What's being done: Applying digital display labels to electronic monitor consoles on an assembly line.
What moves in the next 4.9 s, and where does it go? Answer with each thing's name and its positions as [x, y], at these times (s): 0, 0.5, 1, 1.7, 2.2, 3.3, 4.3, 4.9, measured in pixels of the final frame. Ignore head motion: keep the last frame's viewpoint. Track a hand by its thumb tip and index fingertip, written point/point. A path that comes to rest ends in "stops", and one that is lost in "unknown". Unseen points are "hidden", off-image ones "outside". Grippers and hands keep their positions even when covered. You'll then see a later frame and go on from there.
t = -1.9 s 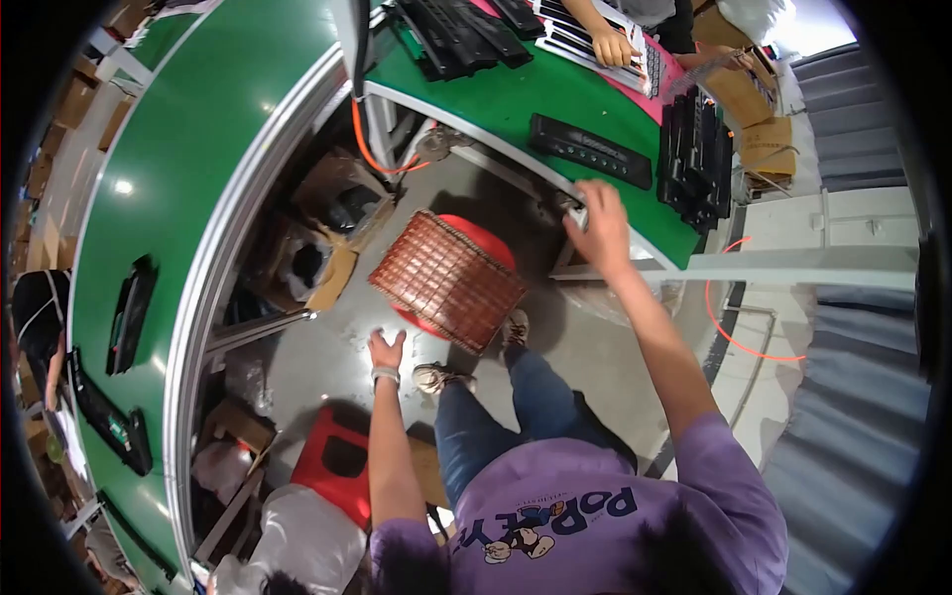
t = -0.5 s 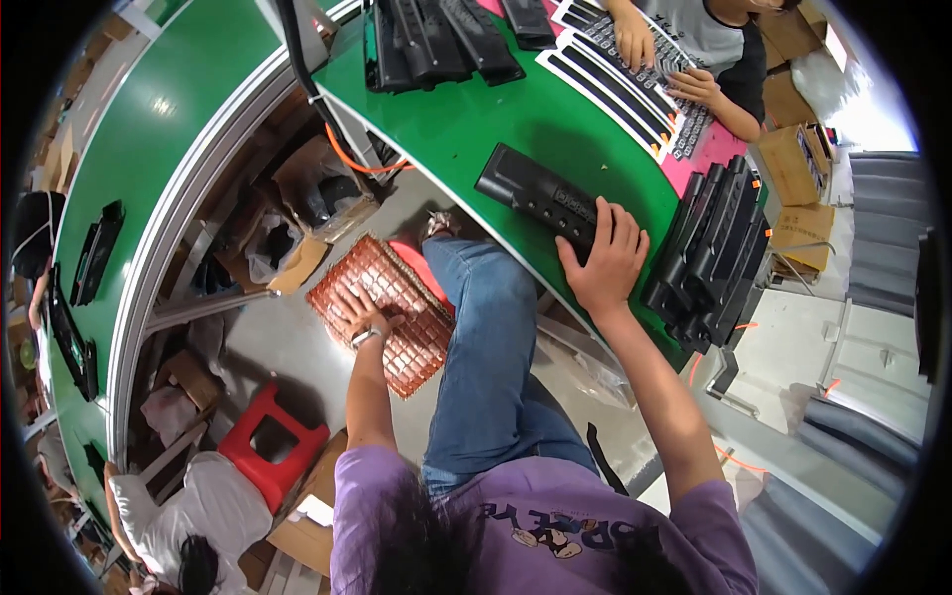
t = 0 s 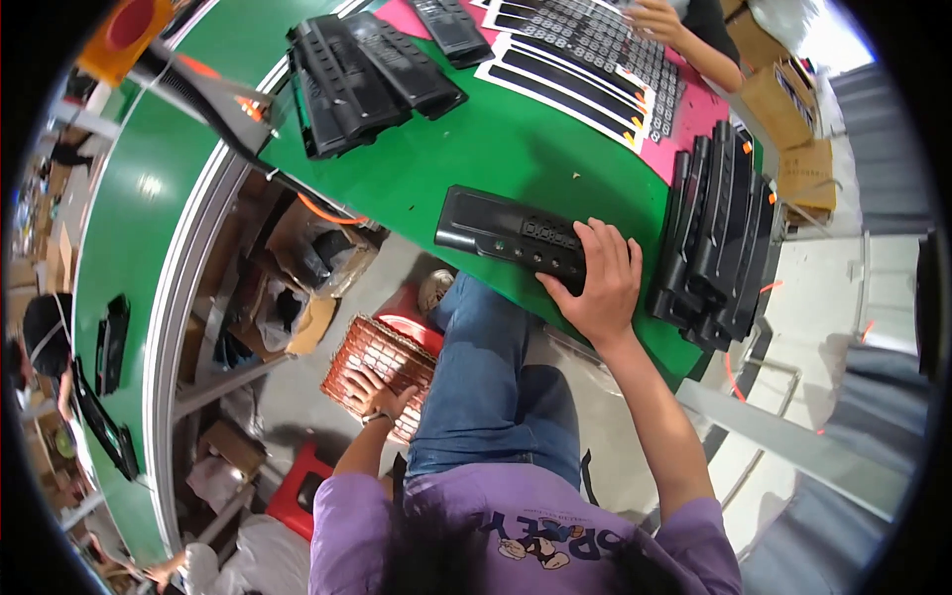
black console with green buttons: [521, 238] [520, 238] [562, 218] [604, 190] stops
black console housing: [406, 65] [406, 65] [406, 65] [401, 60] [433, 64] [520, 251] [502, 247] [502, 255]
left hand: [417, 391]/[359, 366] [338, 325]/[336, 298] [342, 328]/[341, 319] [446, 247]/[450, 232] [425, 183]/[428, 155] [418, 246]/[473, 166] [421, 244]/[477, 151] [491, 156]/[509, 123]
right hand: [552, 270]/[584, 222] [539, 273]/[580, 233] [569, 262]/[614, 238] [432, 116]/[427, 58] [458, 127]/[485, 80] [443, 279]/[473, 231] [574, 341]/[626, 339] [594, 263]/[623, 243]

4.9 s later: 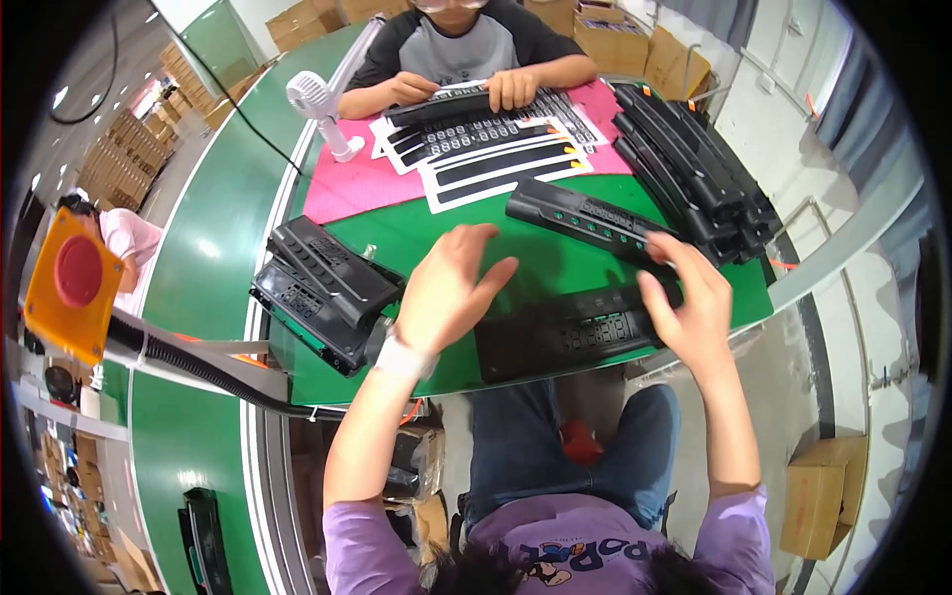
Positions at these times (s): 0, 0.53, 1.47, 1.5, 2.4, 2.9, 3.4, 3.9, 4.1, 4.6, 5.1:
clear sheet of display labels: [483, 134] [488, 127] [488, 186] [486, 188] [460, 167] [471, 171] [506, 200] [499, 212] stops
black digital display label: hidden hidden hidden hidden hidden [566, 196] [620, 210] [578, 249] [556, 269] [557, 255] [561, 301]
black digital display label: hidden hidden hidden hidden hidden hidden [613, 167] [520, 241] [513, 208] [503, 178] [547, 209]
left hand: [503, 266]/[493, 228] [529, 241]/[527, 237] [477, 182]/[507, 183] [483, 194]/[500, 195] [479, 205]/[489, 179] [469, 201]/[480, 176] [415, 210]/[383, 165] [497, 219]/[508, 241] [482, 207]/[496, 230] [537, 268]/[504, 201] [545, 294]/[526, 206]
right hand: [649, 273]/[656, 238] [528, 137]/[523, 110] [591, 196]/[579, 185] [581, 208]/[567, 196] [526, 183]/[508, 175] [552, 168]/[562, 194] [634, 150]/[643, 172] [555, 280]/[528, 261] [542, 296]/[541, 289] [526, 331]/[532, 315] [580, 280]/[582, 258]

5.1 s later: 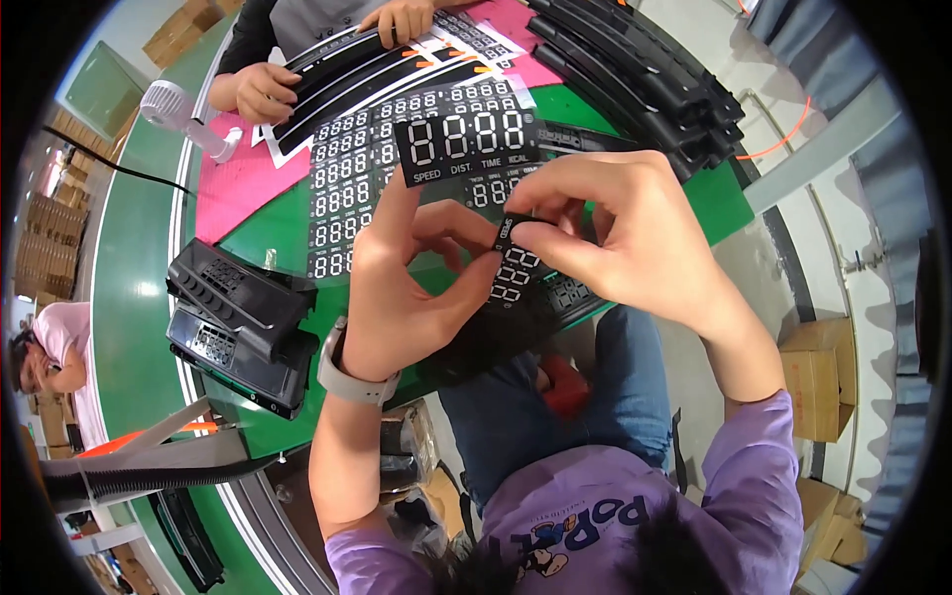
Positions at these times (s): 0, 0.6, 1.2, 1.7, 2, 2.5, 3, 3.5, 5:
black console housing: [513, 320] [541, 292] [546, 284] [547, 280] [547, 281] [553, 284] [553, 289] [556, 293] [522, 301]
black digital display label: [515, 265] [573, 296] [575, 306] [573, 308] [571, 308] [568, 308] [565, 302] [565, 304] [552, 291]
black digital display label: [466, 144] [486, 186] [483, 187] [483, 190] [483, 191] [481, 199] [493, 207] [489, 208] [434, 152]
left hand: [489, 257]/[434, 147] [497, 235]/[496, 197] [490, 226]/[480, 197] [491, 226]/[478, 190] [491, 229]/[478, 192] [511, 275]/[472, 199] [546, 333]/[492, 229] [541, 336]/[490, 258] [434, 182]/[437, 178]
right hand: [534, 231]/[530, 200] [600, 263]/[605, 261] [611, 277]/[615, 272] [610, 283]/[615, 277] unknown

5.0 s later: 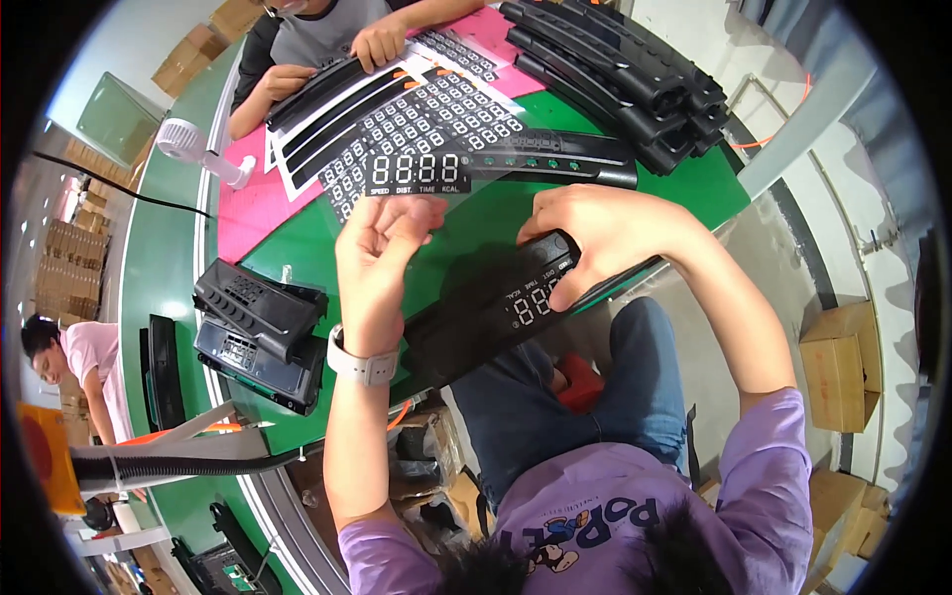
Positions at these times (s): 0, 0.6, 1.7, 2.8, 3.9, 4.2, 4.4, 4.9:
black console housing: [513, 302] [515, 273] [538, 280] [539, 289] [538, 291] [540, 290] [540, 295] [538, 283]
black digital display label: [416, 173] [375, 190] [543, 214] [557, 295] [549, 296] [549, 299] [549, 304] [548, 287]
left hand: [417, 199]/[423, 195] [345, 197]/[368, 190] [519, 328]/[484, 225] [512, 357]/[508, 255] [510, 364]/[507, 257] [510, 364]/[508, 259] [510, 368]/[507, 261] [507, 357]/[503, 255]
right hand: [566, 298]/[531, 238] [547, 295]/[546, 268] [587, 200]/[582, 191] [587, 263]/[584, 256] [581, 269]/[583, 267] [582, 272]/[583, 268] [581, 277]/[587, 274] [573, 260]/[605, 212]

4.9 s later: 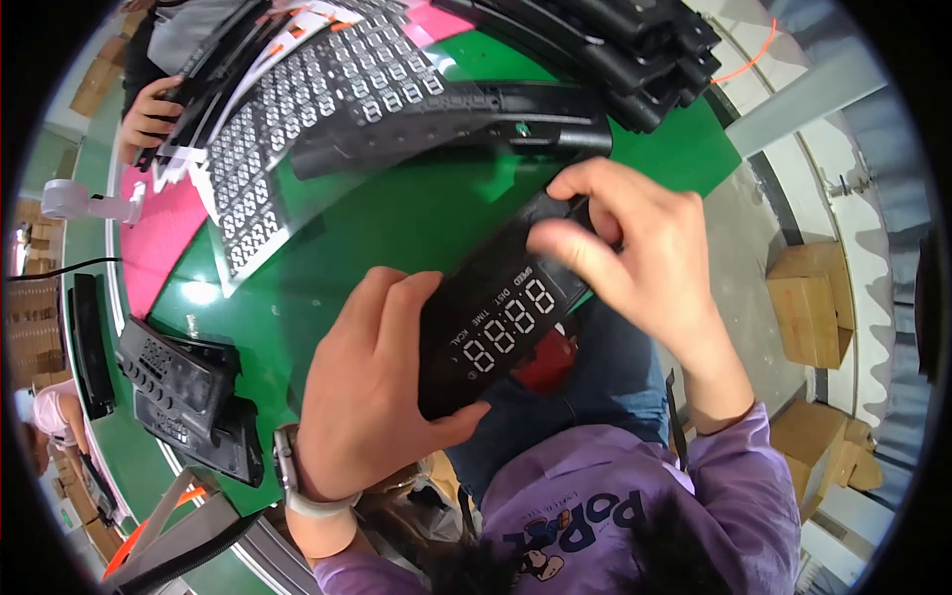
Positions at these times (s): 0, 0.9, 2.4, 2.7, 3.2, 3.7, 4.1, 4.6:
black console housing: [491, 309] [163, 270] [217, 235] stops
black console housing: [176, 372] [176, 372] [174, 372] [203, 383] [433, 339] [430, 362] [474, 316] [432, 339]
black digital display label: [506, 323] [153, 259] [195, 219] stops
left hand: [463, 401]/[438, 279] [207, 287]/[138, 298] [285, 416]/[222, 446] [288, 429]/[223, 452] [400, 416]/[306, 349] [403, 433]/[313, 379] [390, 432]/[262, 376] [396, 426]/[272, 390]
right hand: [536, 270]/[577, 200] [595, 334]/[603, 316] [214, 387]/[186, 309] [276, 409]/[229, 315] [560, 308]/[456, 268] [562, 312]/[461, 269] [446, 482]/[341, 456] [548, 333]/[572, 228]

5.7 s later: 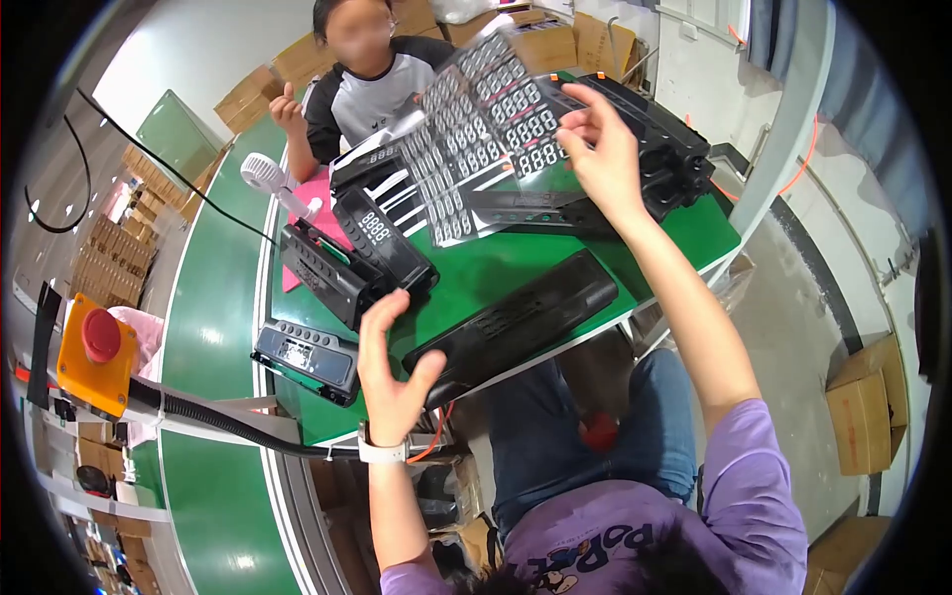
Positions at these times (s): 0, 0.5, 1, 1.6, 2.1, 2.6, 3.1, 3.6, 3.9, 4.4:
clear sheet of display labels: [483, 137] [535, 141] [537, 128] [551, 131] [541, 132] [453, 127] [442, 202] [440, 212] stops
black digital display label: hidden [568, 190] [598, 219] [633, 258] [621, 269] [659, 233] [642, 237] [562, 289] [550, 355] [504, 307]
black digital display label: hidden [575, 150] [585, 180] [601, 206] [585, 215] [660, 198] [627, 216] [486, 286] [480, 261] [376, 261]
left hand: [443, 350]/[404, 300] [447, 203]/[493, 169] [571, 248]/[585, 226] [606, 266]/[604, 237] [579, 277]/[594, 253] [416, 195]/[430, 182] [406, 233]/[400, 282] [481, 291]/[486, 306] [496, 307]/[492, 277] [464, 299]/[389, 267]
right hand: [561, 133]/[566, 90] [612, 183]/[606, 147] [616, 217]/[590, 210] [626, 243]/[604, 223] [644, 239]/[606, 250] [700, 198]/[670, 195] [671, 210]/[655, 201] [530, 348]/[525, 322] [519, 408]/[543, 398] [525, 357]/[531, 284]

